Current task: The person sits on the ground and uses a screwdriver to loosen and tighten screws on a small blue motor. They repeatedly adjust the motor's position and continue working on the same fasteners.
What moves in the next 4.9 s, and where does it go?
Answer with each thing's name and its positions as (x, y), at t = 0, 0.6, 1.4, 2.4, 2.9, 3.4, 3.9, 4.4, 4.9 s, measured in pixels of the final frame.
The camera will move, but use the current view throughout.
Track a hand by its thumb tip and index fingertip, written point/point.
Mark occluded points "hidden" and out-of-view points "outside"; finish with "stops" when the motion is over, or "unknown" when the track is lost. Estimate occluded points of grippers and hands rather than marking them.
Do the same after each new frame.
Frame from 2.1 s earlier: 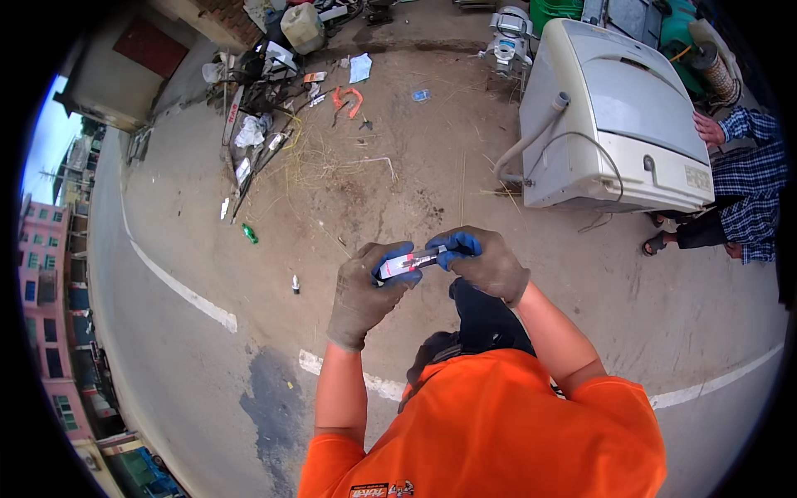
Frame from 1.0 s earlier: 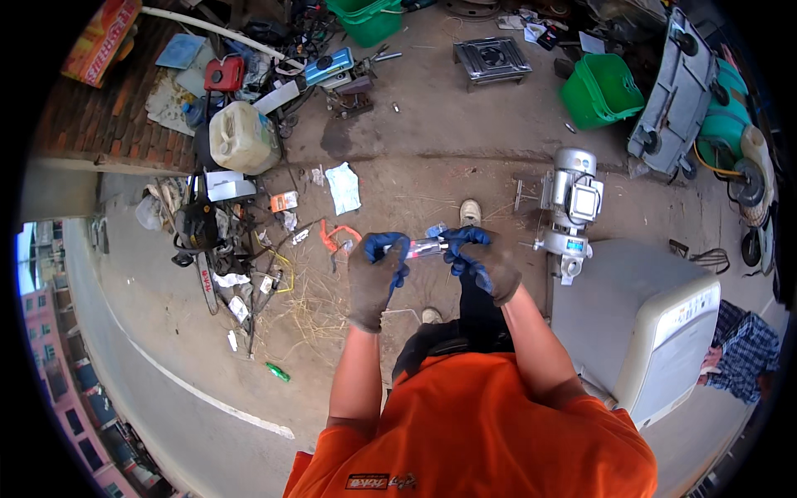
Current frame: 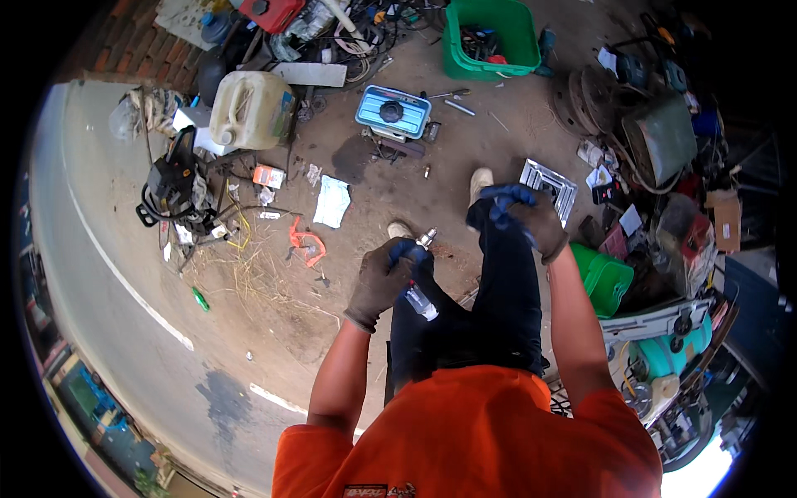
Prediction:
new white and silver spark plug: (426, 239) (479, 134) (456, 95) (457, 85) (418, 113) (384, 81) (432, 83) (425, 91) (418, 99)
small spark plug box: (421, 303) (507, 215) (454, 193) stops
left hand: (405, 259)/(416, 251) (480, 187)/(484, 186) (435, 176)/(420, 176) (414, 156)/(421, 160) (352, 107)/(330, 114) (366, 136)/(363, 152) (375, 120)/(353, 129) (375, 117)/(358, 124) (376, 117)/(359, 125)
right hand: (507, 206)/(489, 195) (480, 128)/(470, 130) (456, 97)/(440, 93) (468, 80)/(459, 83) (427, 102)/(420, 111) (398, 75)/(390, 86) (441, 80)/(437, 83) (416, 111)/(411, 104) (415, 108)/(414, 99)

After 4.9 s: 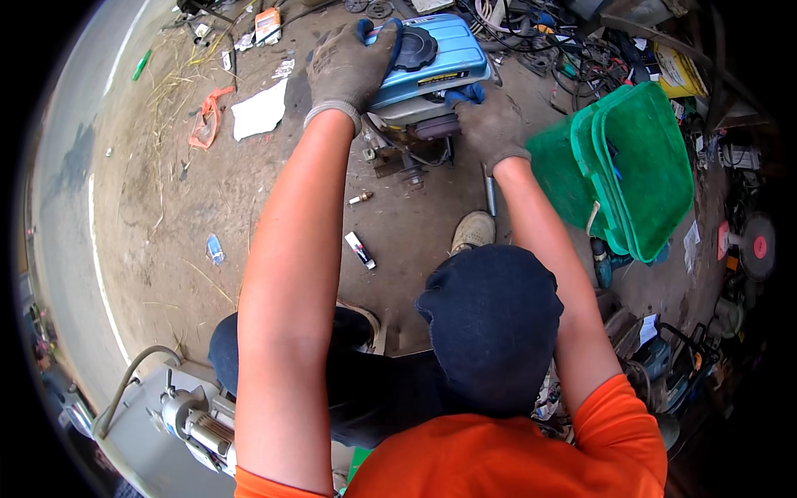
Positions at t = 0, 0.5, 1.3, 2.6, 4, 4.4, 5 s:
new white and silver spark plug: (474, 95) (453, 96) (442, 98) stops

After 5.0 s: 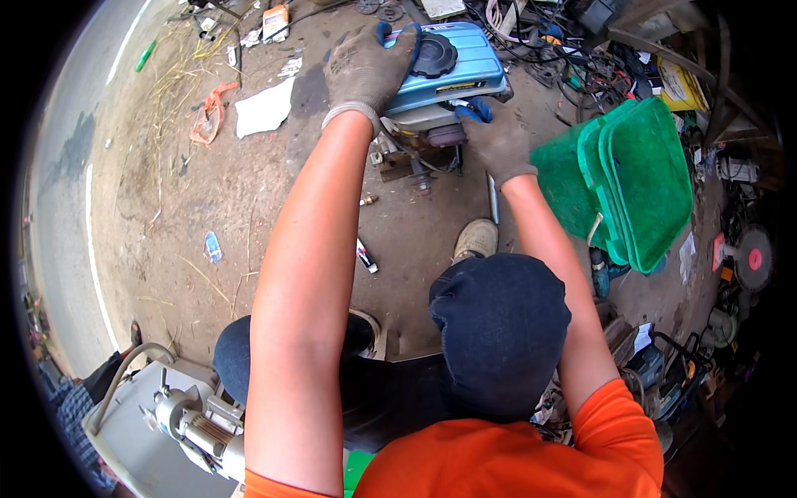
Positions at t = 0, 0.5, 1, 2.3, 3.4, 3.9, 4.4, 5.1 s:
silver tubular socket wrench: (493, 199) (493, 199) (493, 199) (493, 199) (493, 199) (493, 199) (493, 199) (518, 191)
right hand: (458, 111)/(471, 111) (460, 111)/(472, 109) (458, 109)/(470, 107) (454, 110)/(466, 109) (451, 112)/(460, 103) (454, 114)/(460, 110) (481, 110)/(483, 110) (524, 207)/(533, 198)

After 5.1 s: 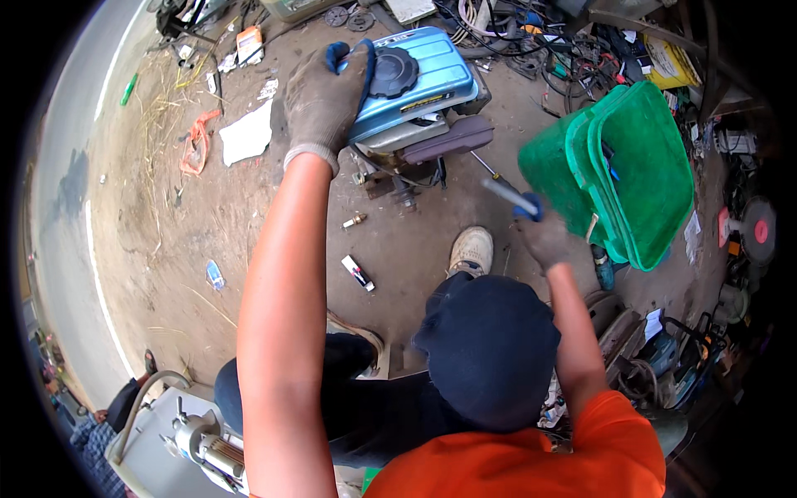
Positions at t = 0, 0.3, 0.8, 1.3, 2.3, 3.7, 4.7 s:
silver tubular socket wrench: (509, 195) (494, 152) (451, 135) (444, 134) (443, 133) (492, 127) (484, 146)
screwdriver with black and yellow handle: (489, 169) (489, 169) (489, 169) (489, 169) (489, 169) (498, 175) (499, 223)
left hand: (366, 49)/(342, 53) (372, 47)/(345, 48) (375, 46)/(347, 48) (374, 44)/(347, 48) (375, 47)/(347, 49) (455, 148)/(472, 108) (435, 147)/(468, 119)
right hand: (517, 212)/(527, 200) (530, 173)/(537, 139) (484, 144)/(488, 118) (492, 144)/(493, 118) (494, 134)/(495, 116) (504, 173)/(501, 164) (501, 256)/(505, 249)

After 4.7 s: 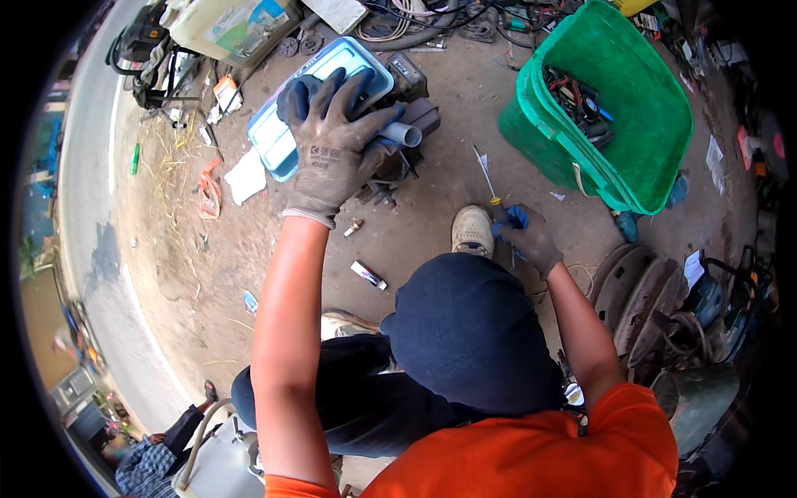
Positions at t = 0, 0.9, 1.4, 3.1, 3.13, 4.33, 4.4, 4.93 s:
silver tubular socket wrench: (398, 133) (397, 131) (397, 131) (369, 124) (366, 128) (370, 130) (370, 128) (380, 120)
screwdriver with black and yellow handle: (493, 195) (485, 143) (481, 145) (420, 164) (415, 170) (396, 142) (396, 139) (401, 122)
left hand: (379, 145)/(394, 110) (375, 142)/(392, 110) (369, 142)/(391, 110) (314, 102)/(284, 78) (314, 102)/(284, 78) (319, 95)/(286, 78) (317, 94)/(286, 77) (328, 108)/(289, 74)
right hand: (497, 229)/(503, 220) (501, 164)/(494, 138) (493, 164)/(487, 141) (392, 115)/(398, 118) (393, 112)/(399, 117) (413, 128)/(387, 105) (415, 123)/(386, 103) (396, 123)/(405, 100)

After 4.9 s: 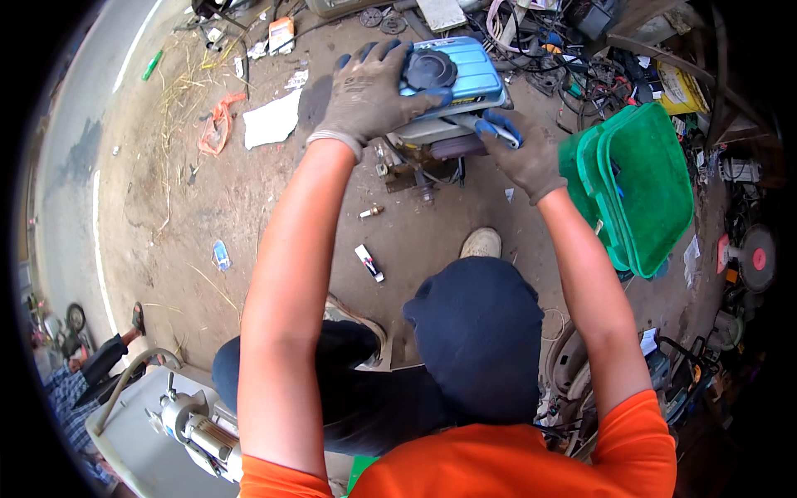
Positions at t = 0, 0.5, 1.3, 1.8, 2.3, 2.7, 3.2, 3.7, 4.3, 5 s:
small engine with blue fuel tank: (438, 100) (438, 109) (436, 105) (432, 107) (430, 108) (429, 109) (434, 107) (434, 105) (436, 104) (407, 110)
silver tubular socket wrench: (474, 123) (472, 126) (471, 122) (515, 212) stops
screwdriver with black and yellow handle: (504, 134) (511, 137) (506, 137) (538, 239) (519, 245) stops
left hand: (426, 90)/(401, 41) (418, 66)/(388, 48) (419, 61)/(389, 44) (412, 62)/(386, 47) (403, 61)/(384, 45) (403, 59)/(382, 45) (410, 59)/(386, 47) (419, 57)/(390, 43) (414, 63)/(384, 41) (396, 176)/(388, 186)
right hand: (479, 132)/(489, 116) (485, 122)/(496, 130) (485, 130)/(490, 121) (544, 208)/(532, 215) (472, 180)/(467, 176) (477, 164)/(475, 166) (478, 131)/(486, 127) (489, 131)/(486, 124) (493, 119)/(498, 119) (400, 87)/(405, 52)

